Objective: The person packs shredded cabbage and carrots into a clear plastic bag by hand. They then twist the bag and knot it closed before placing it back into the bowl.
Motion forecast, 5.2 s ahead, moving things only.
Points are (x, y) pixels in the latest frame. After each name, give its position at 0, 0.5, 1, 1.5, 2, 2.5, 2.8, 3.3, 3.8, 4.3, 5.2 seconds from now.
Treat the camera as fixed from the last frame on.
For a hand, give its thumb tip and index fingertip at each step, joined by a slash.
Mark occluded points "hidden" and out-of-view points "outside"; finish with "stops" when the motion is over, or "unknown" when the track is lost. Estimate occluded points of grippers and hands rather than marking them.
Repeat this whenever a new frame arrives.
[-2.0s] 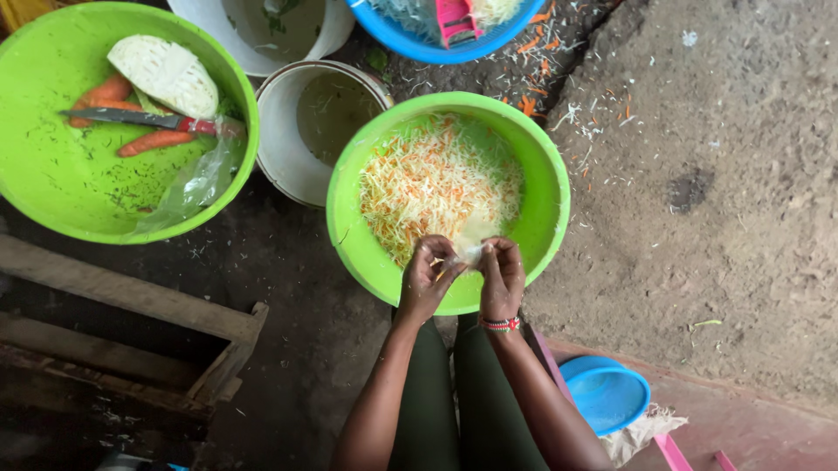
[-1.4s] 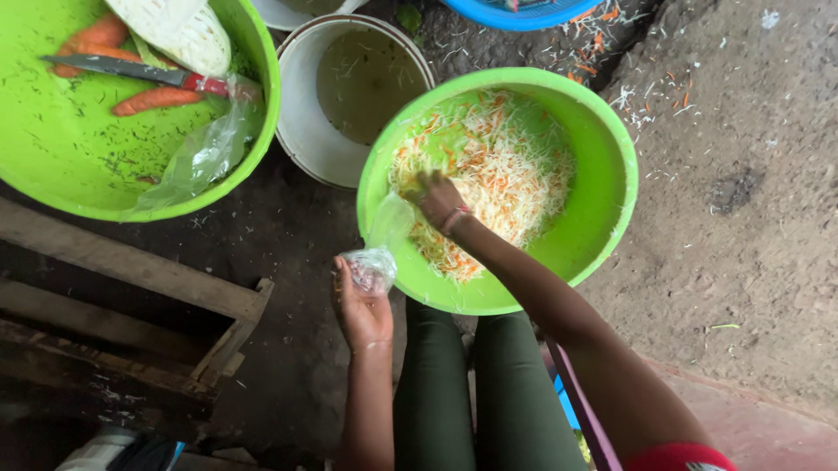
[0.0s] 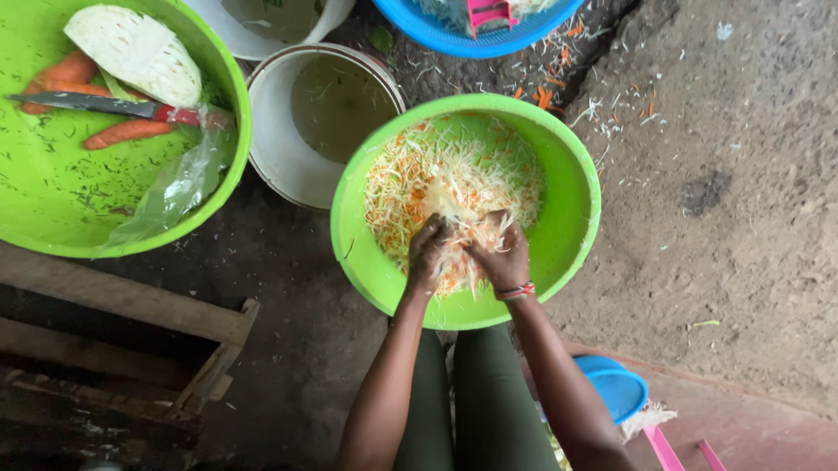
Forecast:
clear plastic bag for shredded vegetables: (443, 209) (457, 216) (451, 208) (459, 218) (462, 226) (461, 235) (452, 263) (409, 251) (388, 240) (374, 229) (429, 200)
left hand: (450, 229)/(451, 228) (471, 246)/(479, 242) (470, 254)/(479, 249) (452, 244)/(457, 235) (445, 231)/(443, 224) (441, 237)/(438, 230) (428, 264)/(430, 259) (388, 263)/(390, 257) (347, 258)/(352, 252) (344, 257)/(349, 248) (426, 231)/(433, 224)
right hand: (467, 245)/(485, 221) (482, 244)/(512, 220) (487, 235)/(508, 223) (487, 229)/(491, 209) (487, 237)/(487, 220) (485, 235)/(492, 223) (469, 284)/(474, 271) (494, 217)/(504, 200) (455, 165)/(464, 139) (396, 158)/(390, 136) (456, 258)/(463, 235)

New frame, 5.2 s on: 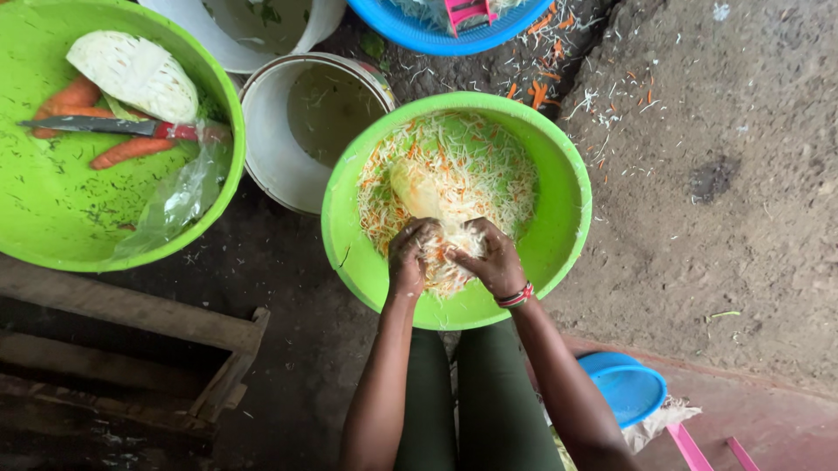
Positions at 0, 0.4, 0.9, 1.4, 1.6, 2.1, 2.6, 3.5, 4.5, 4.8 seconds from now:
clear plastic bag for shredded vegetables: (426, 199) (434, 195) (432, 192) (432, 202) (439, 215) (384, 220) (365, 219) (415, 186) (411, 181) (418, 195)
left hand: (424, 230)/(431, 222) (441, 236)/(447, 232) (451, 239)/(457, 233) (433, 233)/(435, 227) (440, 235)/(433, 223) (385, 257)/(386, 248) (350, 257)/(355, 248) (440, 223)/(444, 216) (423, 221)/(426, 204) (408, 228)/(412, 206)
right hand: (455, 255)/(461, 232) (452, 253)/(479, 224) (456, 242)/(466, 227) (462, 239)/(466, 212) (469, 250)/(473, 229) (417, 134)/(419, 114) (409, 186)/(405, 163) (463, 236)/(465, 219) (447, 217)/(459, 178) (471, 225)/(439, 211)

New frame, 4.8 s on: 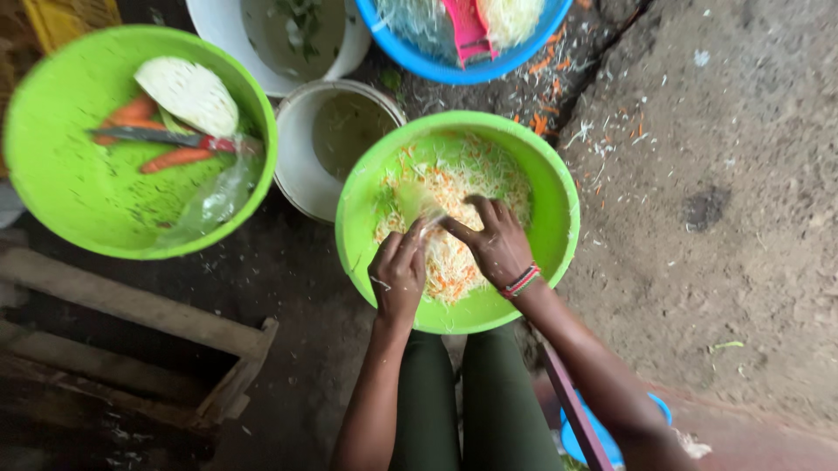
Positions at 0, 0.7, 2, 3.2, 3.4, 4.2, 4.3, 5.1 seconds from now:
clear plastic bag for shredded vegetables: (426, 207) (420, 215) (437, 217) (483, 205) (488, 202) (475, 253) (486, 220) (511, 127)
left hand: (416, 237)/(420, 216) (415, 244)/(412, 222) (417, 247)/(414, 230) (421, 250)/(421, 234) (459, 237)/(427, 205) (461, 251)/(458, 257) (461, 219)/(453, 228) (473, 138)/(464, 138)
right hand: (473, 236)/(444, 222) (462, 258)/(461, 240) (464, 233)/(461, 220) (501, 235)/(496, 215) (517, 229)/(512, 212) (508, 263)/(508, 263) (515, 225)/(515, 230) (556, 152)/(545, 156)

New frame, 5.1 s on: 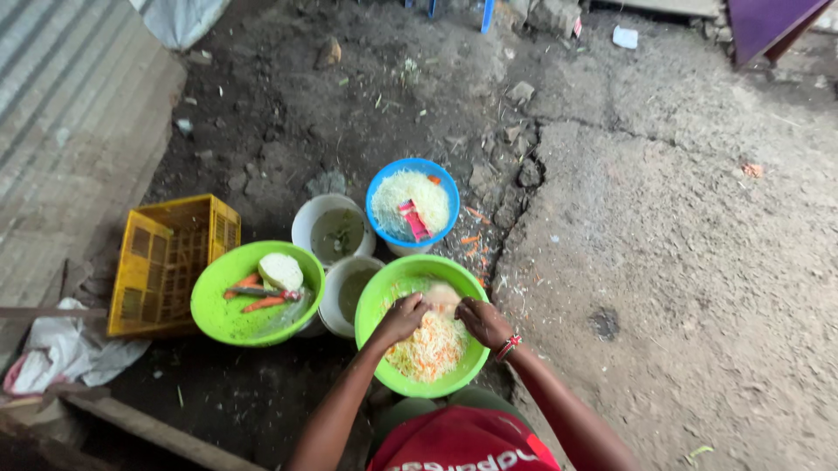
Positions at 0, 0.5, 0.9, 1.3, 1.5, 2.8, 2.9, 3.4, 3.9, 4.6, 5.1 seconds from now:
clear plastic bag for shredded vegetables: (443, 300) (442, 97) (466, 103) (472, 144) (469, 291) (456, 209) (465, 183) (485, 240) (483, 295) (472, 298) (478, 289)
left hand: (426, 306)/(424, 308) (420, 198)/(413, 208) (436, 212)/(429, 220) (441, 226)/(434, 230) (442, 229)/(434, 226) (445, 250)/(440, 240) (445, 251)/(440, 242) (445, 256)/(440, 254) (446, 257)/(439, 259) (473, 271)/(470, 262) (467, 257)/(466, 256)
right hand: (462, 307)/(461, 311) (477, 198)/(475, 200) (485, 207)/(484, 202) (485, 222)/(490, 229) (488, 221)/(491, 220) (486, 244)/(486, 237) (484, 249)/(485, 245) (480, 248)/(483, 253) (475, 258)/(481, 251) (487, 254)/(481, 244) (513, 274)/(504, 259)

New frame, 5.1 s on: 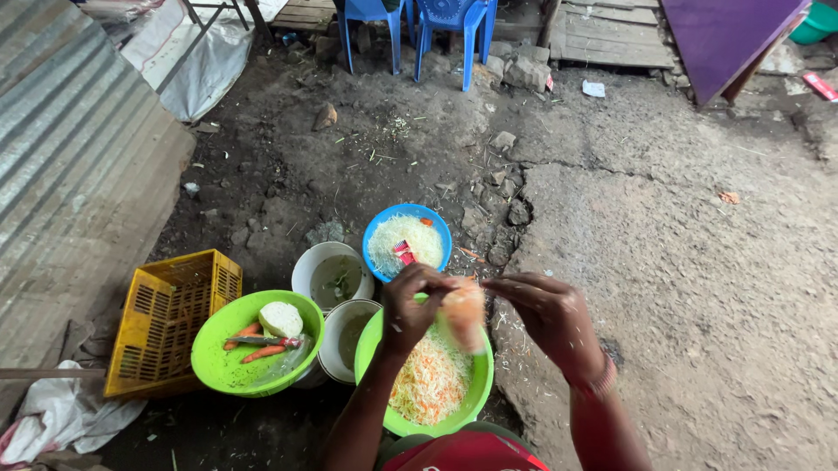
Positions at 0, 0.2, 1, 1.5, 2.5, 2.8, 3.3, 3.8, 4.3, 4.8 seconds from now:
clear plastic bag for shredded vegetables: (463, 314) (450, 312) (451, 325) (454, 345) (459, 338) (467, 319) (462, 330) (447, 321) (446, 323) (464, 296)
left hand: (452, 286)/(451, 284) (447, 296)/(448, 295) (450, 329)/(458, 321) (460, 329)/(449, 317) (461, 313)/(450, 306) (462, 308)/(455, 308) (447, 278)/(440, 276) (457, 293)/(451, 286) (455, 297)/(452, 287) (464, 288)/(455, 281)
right hand: (494, 297)/(485, 283) (471, 305)/(471, 291) (470, 315)/(466, 312) (467, 323)/(469, 293) (467, 320)/(469, 312) (481, 327)/(488, 330) (490, 304)/(493, 302) (465, 300)/(464, 290) (470, 297)/(469, 291) (480, 296)/(476, 281)

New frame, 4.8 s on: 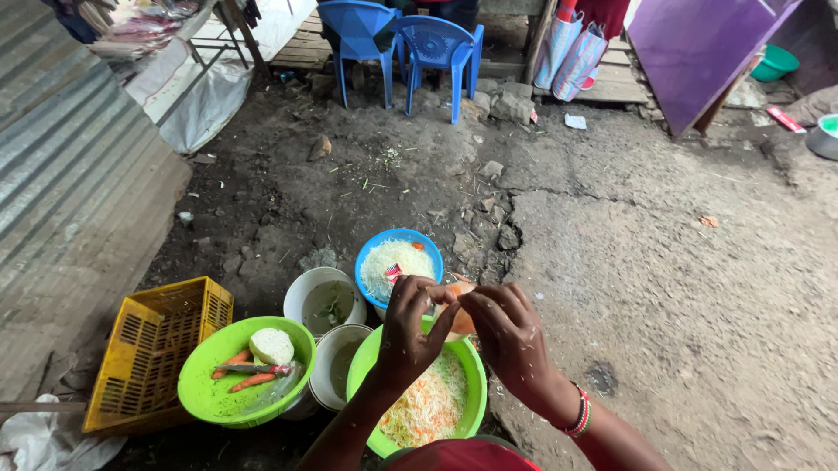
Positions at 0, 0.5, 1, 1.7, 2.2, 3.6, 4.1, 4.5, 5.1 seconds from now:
clear plastic bag for shredded vegetables: (456, 311) (450, 335) (453, 326) (481, 327) (468, 316) (444, 347) (440, 337) (463, 276) (382, 172)
left hand: (455, 304)/(446, 297) (460, 314)/(452, 308) (427, 302)/(422, 296) (500, 355)/(479, 299) (493, 338)/(461, 289) (431, 334)/(443, 335) (420, 332)/(435, 330) (418, 301)/(437, 301) (363, 236)/(376, 235)
right hand: (471, 312)/(466, 297) (466, 331)/(462, 316) (484, 320)/(478, 313) (499, 314)/(499, 307) (486, 324)/(493, 305) (452, 381)/(454, 359) (444, 370)/(451, 347) (474, 309)/(473, 291) (391, 182)/(385, 187)

